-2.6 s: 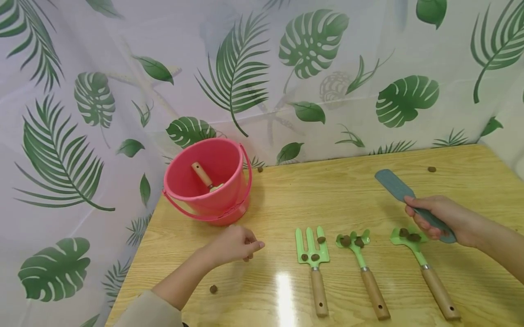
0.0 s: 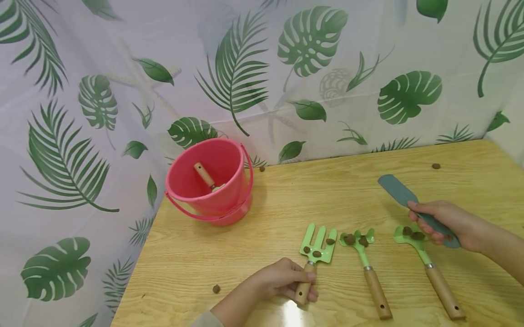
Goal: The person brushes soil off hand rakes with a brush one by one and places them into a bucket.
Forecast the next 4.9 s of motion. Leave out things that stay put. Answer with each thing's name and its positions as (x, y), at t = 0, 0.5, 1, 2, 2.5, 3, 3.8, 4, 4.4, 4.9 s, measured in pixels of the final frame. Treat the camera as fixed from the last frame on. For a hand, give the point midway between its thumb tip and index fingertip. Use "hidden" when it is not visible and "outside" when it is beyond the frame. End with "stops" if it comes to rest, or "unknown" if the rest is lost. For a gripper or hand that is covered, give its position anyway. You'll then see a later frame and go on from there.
grey-blue long-handled brush: (416, 208) (415, 208) (409, 205) (379, 214) (355, 231) (352, 237) (357, 218) (361, 212) stops
green three-pronged hand fork with wooden handle: (313, 260) (309, 258) (306, 254) (309, 241) (313, 241) (315, 244) stops
left hand: (320, 272) (318, 269) (317, 266) (318, 256) (321, 255) (323, 259) stops
right hand: (406, 209) (404, 209) (399, 207) (376, 217) (357, 233) (354, 238) (357, 222) stops

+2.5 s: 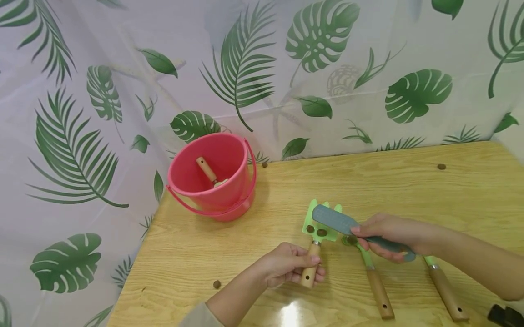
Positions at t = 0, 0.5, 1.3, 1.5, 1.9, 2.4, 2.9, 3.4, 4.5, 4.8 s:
grey-blue long-handled brush: (360, 232) (357, 237) (362, 218) (366, 212) (367, 211) (365, 214) (357, 225) (349, 242) (350, 239) (354, 227)
green three-pronged hand fork with wooden handle: (317, 240) (319, 243) (318, 248) (317, 248) (316, 248) (316, 245) (318, 242) (319, 244) (321, 248) (322, 250)
left hand: (325, 254) (327, 258) (325, 263) (323, 263) (322, 262) (323, 259) (325, 257) (326, 257) (328, 262) (327, 265)
right hand: (362, 234) (359, 239) (362, 222) (363, 216) (364, 215) (364, 218) (358, 229) (351, 244) (349, 240) (352, 231)

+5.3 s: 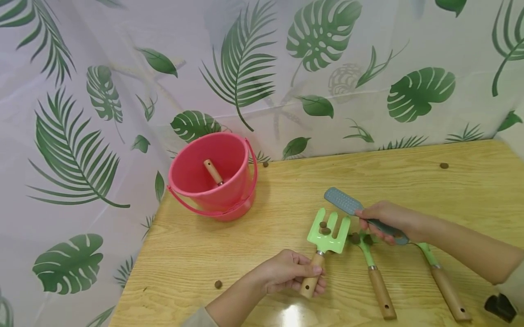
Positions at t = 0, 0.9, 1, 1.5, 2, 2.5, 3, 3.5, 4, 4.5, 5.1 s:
grey-blue long-handled brush: (364, 214) (360, 220) (359, 223) (355, 241) (352, 249) (352, 245) (356, 238) (362, 223) (369, 211) stops
right hand: (359, 218) (358, 223) (357, 227) (355, 244) (353, 250) (354, 247) (356, 240) (360, 226) (363, 213) stops

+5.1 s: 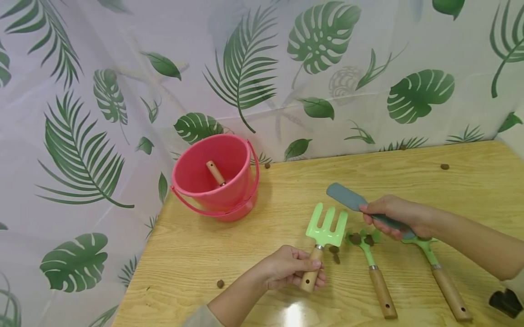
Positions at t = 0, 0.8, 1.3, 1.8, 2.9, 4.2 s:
grey-blue long-handled brush: (368, 209) (359, 230) (356, 237) (354, 243) (360, 233) (377, 200)
green three-pronged hand fork with wooden handle: (320, 243) (321, 240) (323, 243) (324, 244) (324, 249) (304, 218)
left hand: (325, 259) (327, 255) (329, 257) (329, 259) (327, 264) (295, 213)
right hand: (364, 213) (360, 232) (357, 239) (355, 245) (361, 235) (370, 202)

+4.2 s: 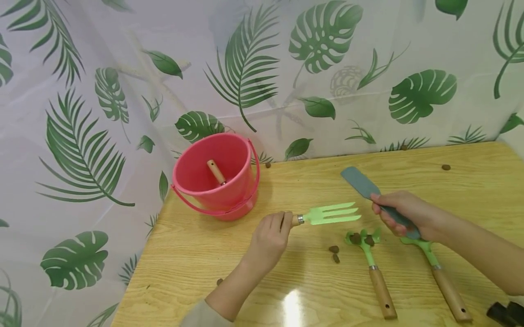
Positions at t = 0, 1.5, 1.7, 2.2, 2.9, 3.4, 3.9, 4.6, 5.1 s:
grey-blue long-handled brush: (378, 200) (331, 221) (323, 223) (320, 227) (341, 215) (357, 206) (354, 204) (327, 212) (316, 220)
green three-pronged hand fork with wooden handle: (305, 218) (296, 213) (296, 212) (296, 213) (289, 210) stops
left hand: (296, 213) (292, 207) (292, 206) (291, 206) (284, 204) (280, 203) (281, 204) (285, 201) (287, 202)
right hand: (371, 202) (326, 219) (319, 221) (316, 225) (336, 214) (350, 205) (347, 203) (323, 212) (314, 219)

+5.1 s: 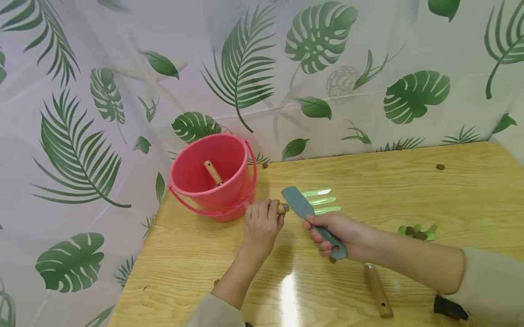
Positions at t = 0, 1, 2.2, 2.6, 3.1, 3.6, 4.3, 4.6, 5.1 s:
grey-blue long-handled brush: (313, 220) (328, 213) (379, 201) (384, 199) (392, 199) (398, 197) stops
green three-pronged hand fork with wooden handle: (287, 207) (285, 206) (277, 200) (258, 189) (226, 169) (179, 165) (200, 178) (204, 185) (203, 186)
left hand: (284, 202) (280, 201) (271, 194) (254, 184) (221, 168) (180, 163) (200, 177) (206, 180) (209, 187)
right hand: (311, 218) (325, 212) (370, 197) (374, 195) (381, 196) (387, 194) stops

